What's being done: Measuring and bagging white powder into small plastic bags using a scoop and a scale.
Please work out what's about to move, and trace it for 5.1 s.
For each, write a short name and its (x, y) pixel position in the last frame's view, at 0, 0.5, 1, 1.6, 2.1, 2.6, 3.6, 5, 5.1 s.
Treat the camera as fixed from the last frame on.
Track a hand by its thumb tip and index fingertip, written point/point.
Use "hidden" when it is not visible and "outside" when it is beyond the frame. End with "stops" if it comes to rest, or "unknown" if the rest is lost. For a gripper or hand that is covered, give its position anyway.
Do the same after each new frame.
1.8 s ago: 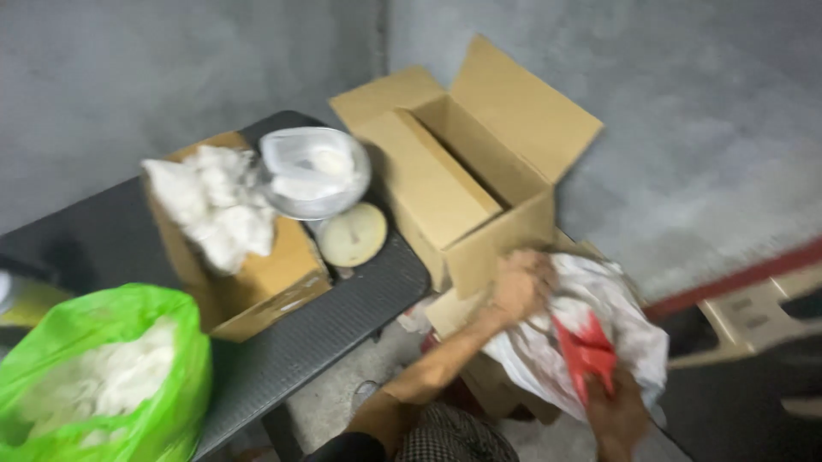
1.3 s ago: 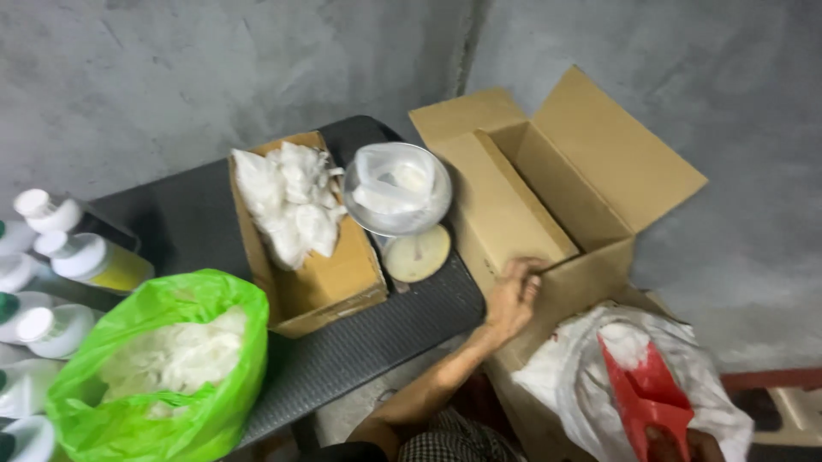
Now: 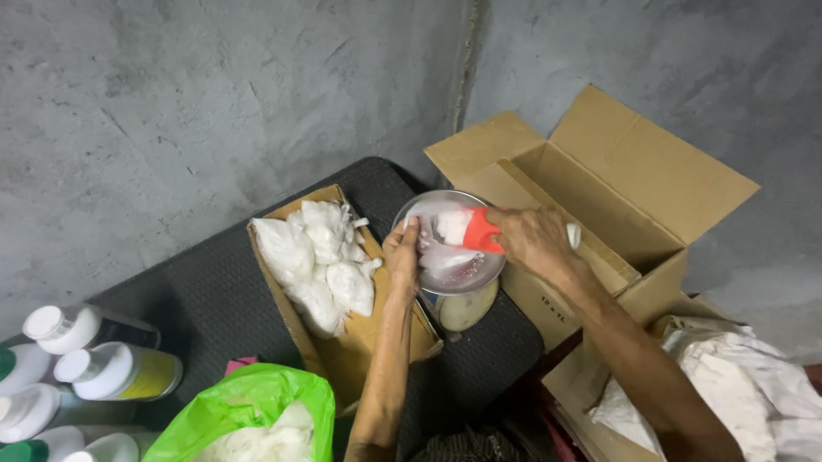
red plastic scoop: (478, 230) (472, 225) (474, 223) (505, 220) (787, 435) outside (733, 417) (771, 454) (777, 456)
left hand: (413, 220)/(425, 220) (413, 214)/(427, 215) (413, 216)/(426, 223) (421, 221)/(421, 216) (583, 284)/(589, 270) (691, 416)/(676, 362) (717, 399)/(710, 359) (683, 369)/(681, 336) (673, 363)/(677, 332)
right hand: (489, 237)/(494, 225) (503, 226)/(484, 224) (496, 228)/(480, 221) (532, 241)/(530, 221) outside outside (749, 440)/(755, 431) outside outside

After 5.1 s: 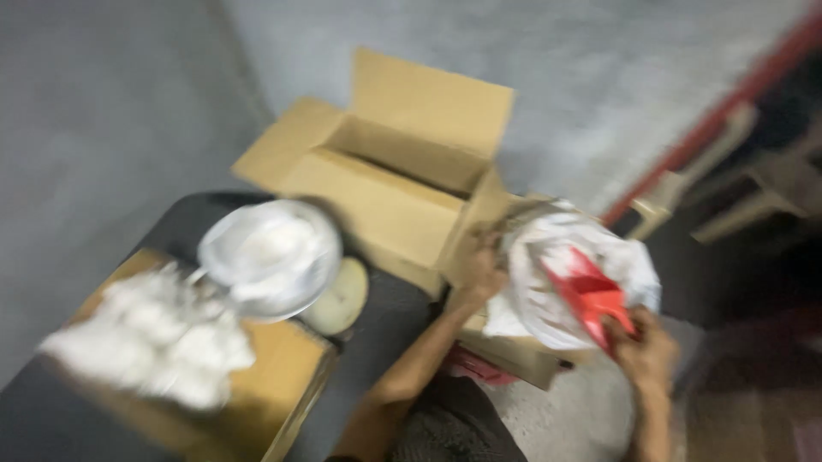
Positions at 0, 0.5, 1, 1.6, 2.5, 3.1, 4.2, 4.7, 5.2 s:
red plastic scoop: (588, 294) (447, 254) (251, 252) (238, 247) (465, 255) (612, 343) (588, 283) (574, 295) (558, 308)
small clear plastic bag of white powder: (263, 252) (263, 252) (255, 256) (245, 256) stops
left hand: (503, 260)/(496, 233) (329, 255)/(317, 234) (201, 256)/(189, 253) (190, 250)/(197, 242) (269, 264)/(269, 257) (531, 305)/(513, 318) (573, 283)/(578, 274) (537, 303)/(539, 278) (250, 294)/(204, 284)
right hand: (604, 319)/(620, 319) (483, 266)/(494, 259) (296, 245)/(303, 218) (289, 240)/(275, 237) (500, 267)/(511, 257) (632, 349)/(647, 350) (608, 280)/(575, 270) (555, 270)/(551, 256) (342, 248)/(337, 227)

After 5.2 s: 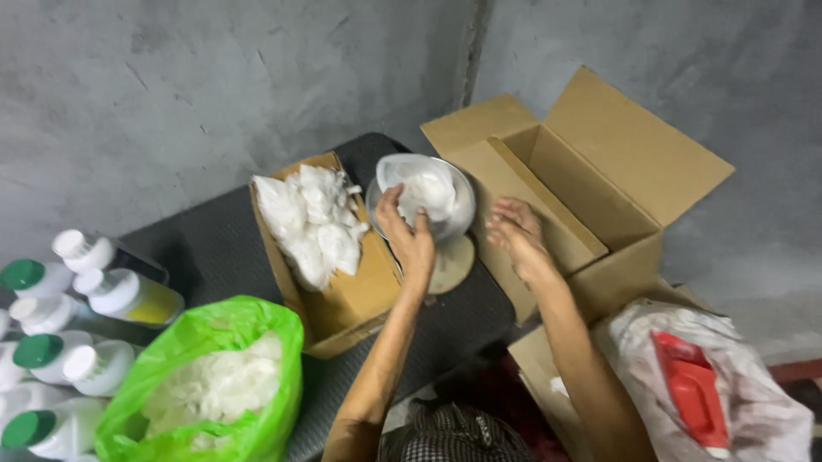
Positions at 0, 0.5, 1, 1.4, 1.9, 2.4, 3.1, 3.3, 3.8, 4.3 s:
small clear plastic bag of white powder: (419, 191) (420, 196) (430, 193) (434, 177) (432, 195) (423, 196) (424, 194) (437, 193) (426, 206) (438, 210)
left hand: (423, 213)/(400, 188) (399, 184)/(387, 178) (398, 158)/(400, 163) (400, 143)/(400, 147) (396, 138)/(392, 140) (388, 136)/(386, 135) (407, 169)/(404, 139) (423, 219)/(415, 166) (451, 207)/(452, 182) (440, 208)/(440, 209)
right hand: (497, 221)/(501, 203) (442, 190)/(457, 174) (459, 156)/(459, 156) (476, 125)/(478, 119) (477, 124)/(477, 116) (463, 216)/(474, 178) (424, 182)/(426, 158) (423, 177)/(426, 160) (410, 174)/(416, 161) (490, 132)/(489, 129)

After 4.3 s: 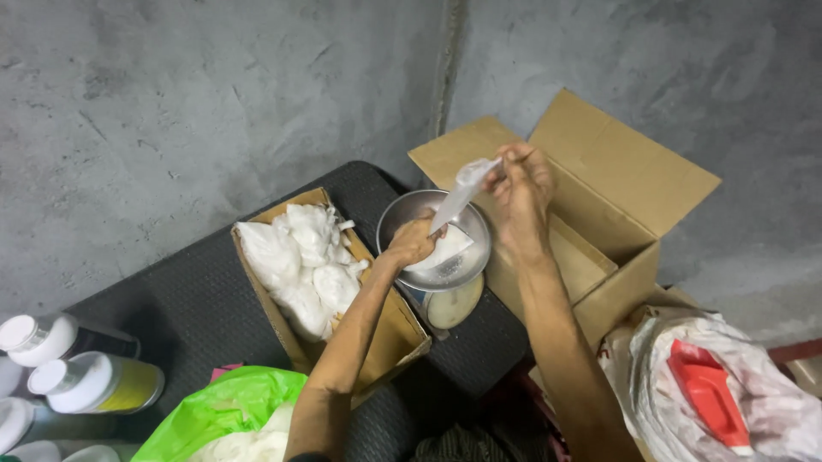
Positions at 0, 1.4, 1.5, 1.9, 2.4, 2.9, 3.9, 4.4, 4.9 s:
small clear plastic bag of white powder: (447, 237) (429, 239) (430, 229) (487, 263) (444, 254) (442, 240) (436, 252) stops
left hand: (442, 232)/(441, 232) (433, 227)/(435, 216) (435, 213)/(439, 204) (472, 234)/(479, 224) (436, 226)/(441, 222) (427, 229)/(431, 231) (427, 237)/(432, 237) stops
right hand: (506, 154)/(504, 151) (481, 270)/(473, 278) (470, 284)/(463, 289) (464, 254)/(456, 250) (465, 236)/(454, 235) (430, 252)/(432, 240) (440, 233)/(442, 230) (432, 236)/(430, 235) (434, 243)/(434, 236)

